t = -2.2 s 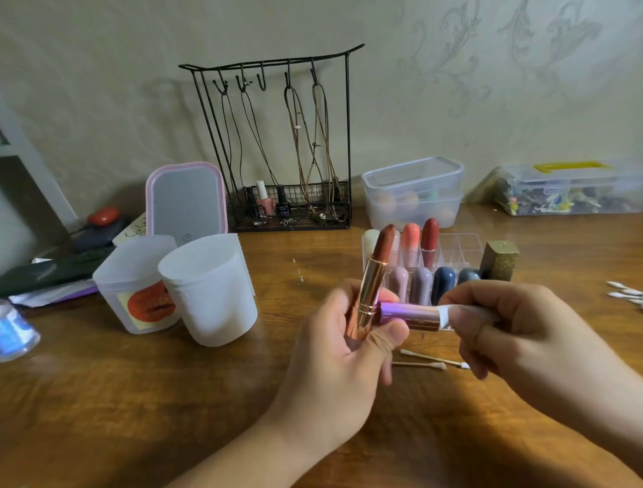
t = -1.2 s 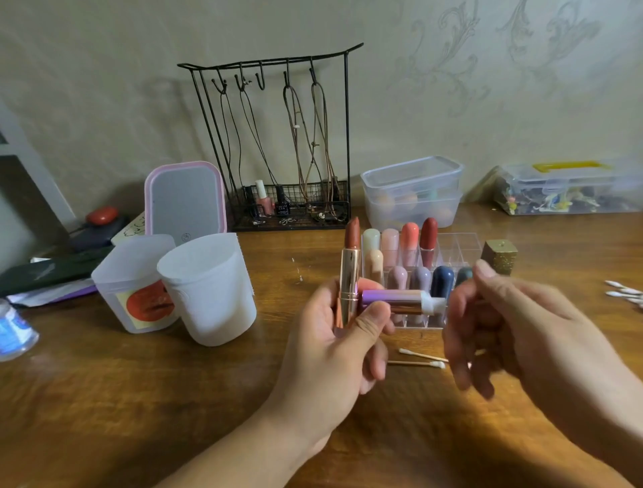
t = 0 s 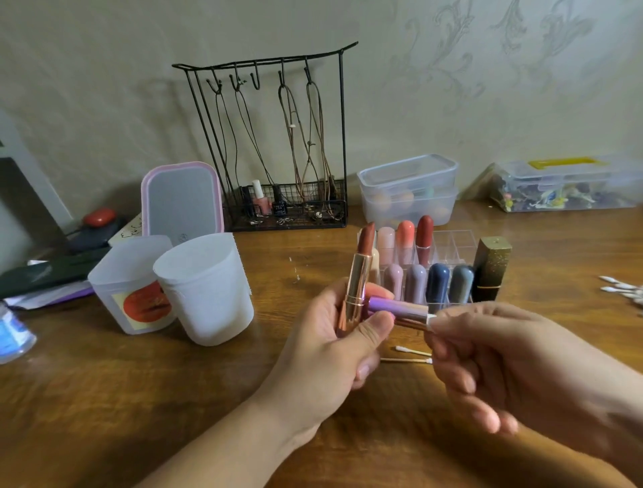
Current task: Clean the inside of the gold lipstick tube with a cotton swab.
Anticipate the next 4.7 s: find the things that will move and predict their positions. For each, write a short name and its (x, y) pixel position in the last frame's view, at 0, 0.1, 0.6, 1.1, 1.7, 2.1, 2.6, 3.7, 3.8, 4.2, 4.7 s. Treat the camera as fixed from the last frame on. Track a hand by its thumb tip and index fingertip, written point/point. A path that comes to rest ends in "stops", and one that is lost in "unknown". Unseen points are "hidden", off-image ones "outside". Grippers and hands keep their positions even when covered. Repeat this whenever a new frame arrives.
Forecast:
gold lipstick tube with frosted base: (355, 294) (356, 295) (342, 282) (304, 263) (334, 278) (353, 294) (364, 291) (362, 299) (338, 282) (387, 289) (381, 318)
metallic purple lipstick cap: (398, 310) (396, 312) (380, 308) (344, 271) (364, 291) (457, 285) (440, 307) (453, 303) (455, 298) (446, 287) (440, 295)
white tissue: (431, 322) (428, 317) (419, 318) (423, 286) (375, 371) stops
left hand: (396, 314)/(400, 301) (392, 309)/(399, 305) (373, 298)/(375, 297) (335, 273)/(343, 275) (355, 280)/(378, 292) (344, 269)/(380, 284) (360, 280)/(380, 252) (401, 300)/(418, 287) (376, 283)/(392, 281) (388, 299)/(388, 288) (420, 326)/(410, 298)
right hand: (428, 330)/(452, 358) (421, 332)/(444, 366) (445, 325)/(431, 322) (455, 294)/(453, 324) (384, 368)/(376, 298) (460, 285)/(421, 313) (395, 325)/(401, 334) (385, 345)/(396, 313) (425, 321)/(411, 313) (427, 303)/(446, 283) (435, 311)/(449, 272)

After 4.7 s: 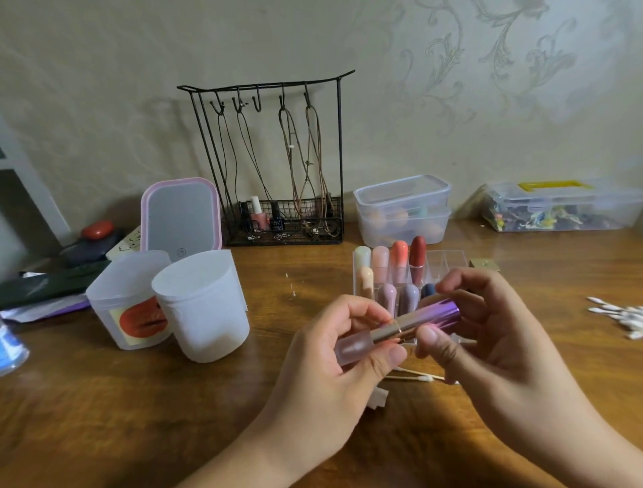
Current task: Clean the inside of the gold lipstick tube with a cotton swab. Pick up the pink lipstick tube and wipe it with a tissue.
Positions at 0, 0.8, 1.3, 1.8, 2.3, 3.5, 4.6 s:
gold lipstick tube with frosted base: (374, 338) (352, 291) (366, 315) hidden hidden (362, 327) (362, 327)
metallic purple lipstick cap: (429, 318) (357, 261) (361, 283) (368, 261) (365, 287) stops
pink lipstick tube: (387, 326) (387, 326) (387, 326) (387, 326) (438, 316) (350, 314) (318, 277)
pink lipstick cap: (387, 297) (387, 297) (387, 297) (387, 297) (432, 285) (452, 301) hidden
left hand: (410, 347)/(402, 319) (378, 288)/(369, 267) (378, 307)/(369, 276) (394, 301)/(397, 279) (457, 300)/(442, 286) (364, 327)/(355, 331) (329, 282)/(351, 293)
right hand: (425, 334)/(438, 295) (437, 307)/(443, 260) (417, 321)/(412, 299) (410, 335)/(405, 320) (405, 340)/(415, 314) (431, 315)/(438, 305) (356, 384)/(360, 360)

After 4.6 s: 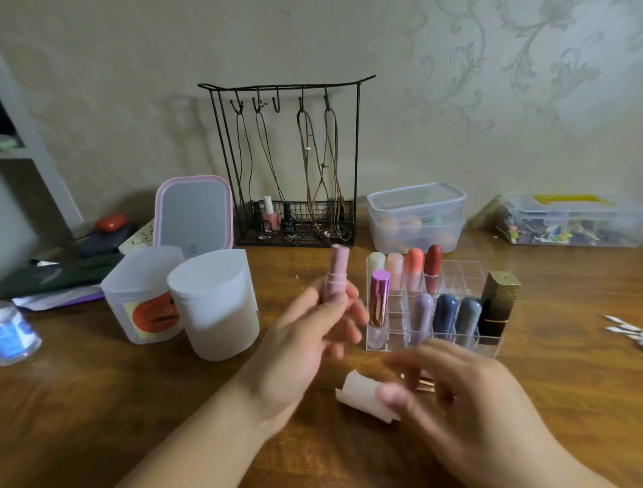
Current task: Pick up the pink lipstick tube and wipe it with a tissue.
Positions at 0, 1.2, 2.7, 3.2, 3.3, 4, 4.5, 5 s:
white tissue: (364, 396) (364, 396) (387, 346) (399, 325) (407, 352) (412, 330) (407, 341) (406, 333)
pink lipstick tube: (336, 282) (421, 327) (468, 303) (438, 315) (437, 317) (419, 341) (411, 346) (411, 346)
left hand: (347, 288)/(368, 300) (372, 350)/(357, 354) (379, 318)/(368, 300) (412, 351)/(398, 335) (415, 357)/(415, 342) (426, 366)/(415, 319) (419, 352)/(416, 321) (410, 338)/(417, 320)
right hand: (373, 393)/(375, 369) (423, 344)/(407, 372) (453, 313)/(439, 331) (462, 349)/(417, 348) (453, 352)/(416, 339) (417, 370)/(407, 350) (425, 380)/(409, 412) (432, 358)/(415, 428)

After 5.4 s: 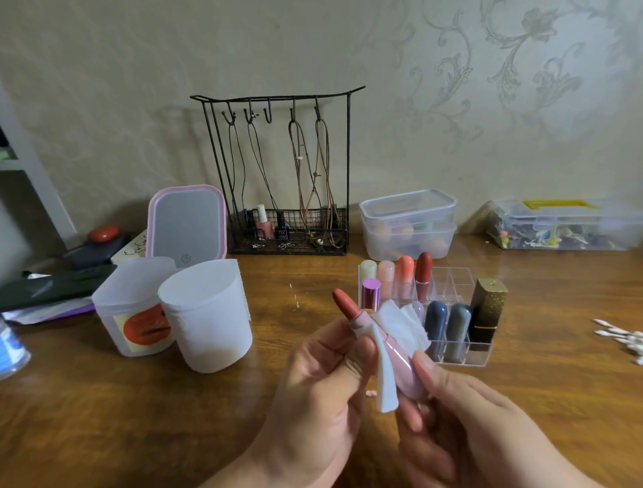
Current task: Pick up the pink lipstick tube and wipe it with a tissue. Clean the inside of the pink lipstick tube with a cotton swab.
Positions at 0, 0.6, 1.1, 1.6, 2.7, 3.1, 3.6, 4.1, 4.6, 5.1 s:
white tissue: (396, 340) (396, 337) (396, 337) (391, 335) (383, 337) (390, 336) (374, 382) (371, 404) (397, 420) (439, 459)
pink lipstick tube: (393, 354) (392, 352) (393, 354) (386, 349) (385, 352) (395, 359) (407, 329) (386, 331) (398, 340) (452, 365)
left hand: (396, 347)/(405, 326) (393, 343)/(396, 323) (402, 351)/(404, 330) (387, 342)/(389, 325) (375, 340)/(389, 327) (379, 331)/(393, 333) (381, 342)/(401, 342) (397, 352)/(409, 362) (418, 349)/(418, 353) (477, 397)/(469, 384)
right hand: (411, 369)/(411, 437) (412, 333)/(354, 349) (420, 343)/(397, 415) (416, 362)/(394, 403) (393, 367)/(385, 386) (392, 353)/(380, 371) (409, 349)/(392, 386) (390, 380)/(403, 419) (605, 284)/(618, 285) outside

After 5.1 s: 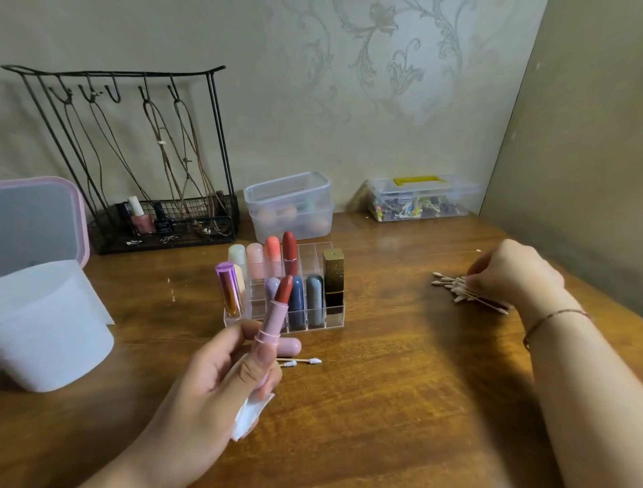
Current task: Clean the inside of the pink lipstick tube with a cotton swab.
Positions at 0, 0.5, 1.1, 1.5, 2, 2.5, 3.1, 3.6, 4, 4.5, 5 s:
white tissue: (250, 415) (242, 412) (217, 406) (209, 406) (216, 409) (219, 410) (217, 391) (210, 395) (212, 402) stops
pink lipstick tube: (270, 330) (255, 330) (237, 328) (227, 330) (237, 330) (234, 333) (224, 325) (222, 322) (230, 329) (236, 332) (236, 333)
cotton swab: hidden hidden (261, 306) (257, 317) (265, 305) (263, 308) (253, 321) (252, 315) (263, 305) (267, 305) (261, 310)
left hand: (276, 353)/(295, 344) (260, 328)/(292, 342) (242, 336)/(266, 342) (244, 352)/(250, 350) (240, 340)/(268, 346) (236, 341)/(270, 341) (223, 343)/(246, 321) (238, 349)/(259, 325) (245, 355)/(259, 343) (239, 347)/(262, 338) (240, 346)/(266, 336)
right hand: (471, 279)/(467, 277) (434, 215)/(425, 219) (265, 315)/(262, 326) (256, 327)/(258, 338) (263, 319)/(264, 327) (261, 318)/(264, 329) (257, 327)/(258, 336) (256, 324)/(253, 321) (265, 316)/(267, 323) (271, 316)/(270, 327) (265, 319)/(266, 328)

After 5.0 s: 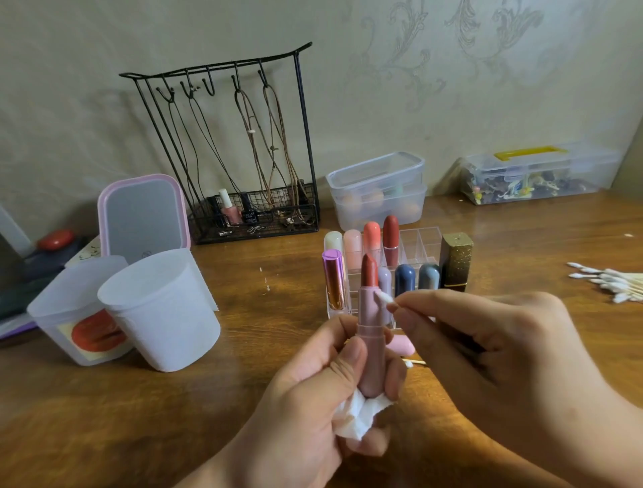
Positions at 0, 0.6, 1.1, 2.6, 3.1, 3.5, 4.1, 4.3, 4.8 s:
cotton swab: (395, 304) (395, 307) (396, 306) (397, 301) (391, 309) (395, 304) (399, 298) (398, 302) (389, 316)
left hand: (381, 346)/(405, 336) (406, 370)/(400, 351) (417, 373)/(399, 349) (390, 353)/(406, 324) (365, 344)/(403, 334) (380, 351)/(400, 338) (376, 352)/(407, 335) (369, 352)/(411, 336) (361, 346)/(404, 332)
right hand: (404, 316)/(400, 326) (404, 319)/(403, 331) (405, 319)/(402, 326) (397, 319)/(403, 331) (397, 321)/(403, 335) (402, 320)/(410, 335) (402, 317)/(401, 325) (407, 318)/(406, 332) (399, 323)/(398, 332)

